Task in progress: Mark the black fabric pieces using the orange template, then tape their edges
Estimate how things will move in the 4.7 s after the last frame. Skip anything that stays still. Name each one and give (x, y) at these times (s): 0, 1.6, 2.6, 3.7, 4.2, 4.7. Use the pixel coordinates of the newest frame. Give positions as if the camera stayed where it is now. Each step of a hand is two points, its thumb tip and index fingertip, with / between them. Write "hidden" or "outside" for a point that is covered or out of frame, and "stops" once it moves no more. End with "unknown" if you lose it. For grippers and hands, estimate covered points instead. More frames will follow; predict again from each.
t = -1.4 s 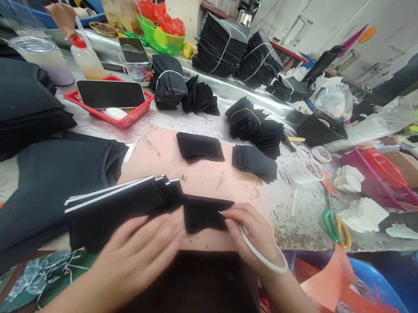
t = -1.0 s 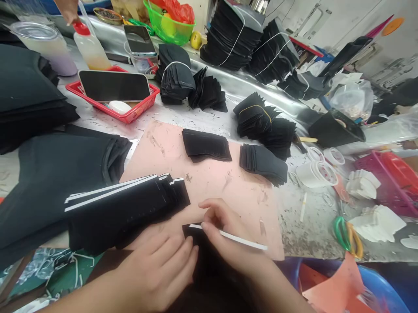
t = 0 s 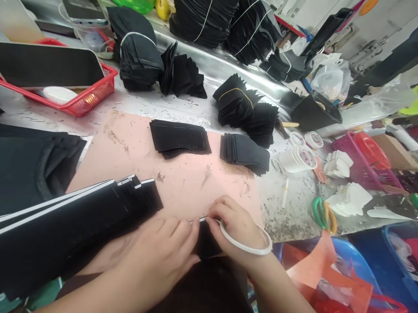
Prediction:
white tape roll: (246, 238) (255, 262) (248, 232) (269, 235) (239, 174) (208, 148)
black fabric piece: (204, 239) (47, 214) (47, 214) (47, 214) (47, 214) hidden
black fabric piece: (180, 136) (196, 224) (194, 246) (223, 232) (206, 254) outside
left hand: (195, 251)/(194, 225) (127, 285)/(152, 261) (169, 284)/(175, 254) (213, 248)/(219, 213) (181, 271)/(202, 253) (77, 271)/(104, 241)
right hand: (213, 217)/(209, 224) (220, 229)/(204, 231) (209, 228)/(210, 225) (239, 212)/(232, 216) (210, 163)/(202, 155) (183, 145)/(176, 132)

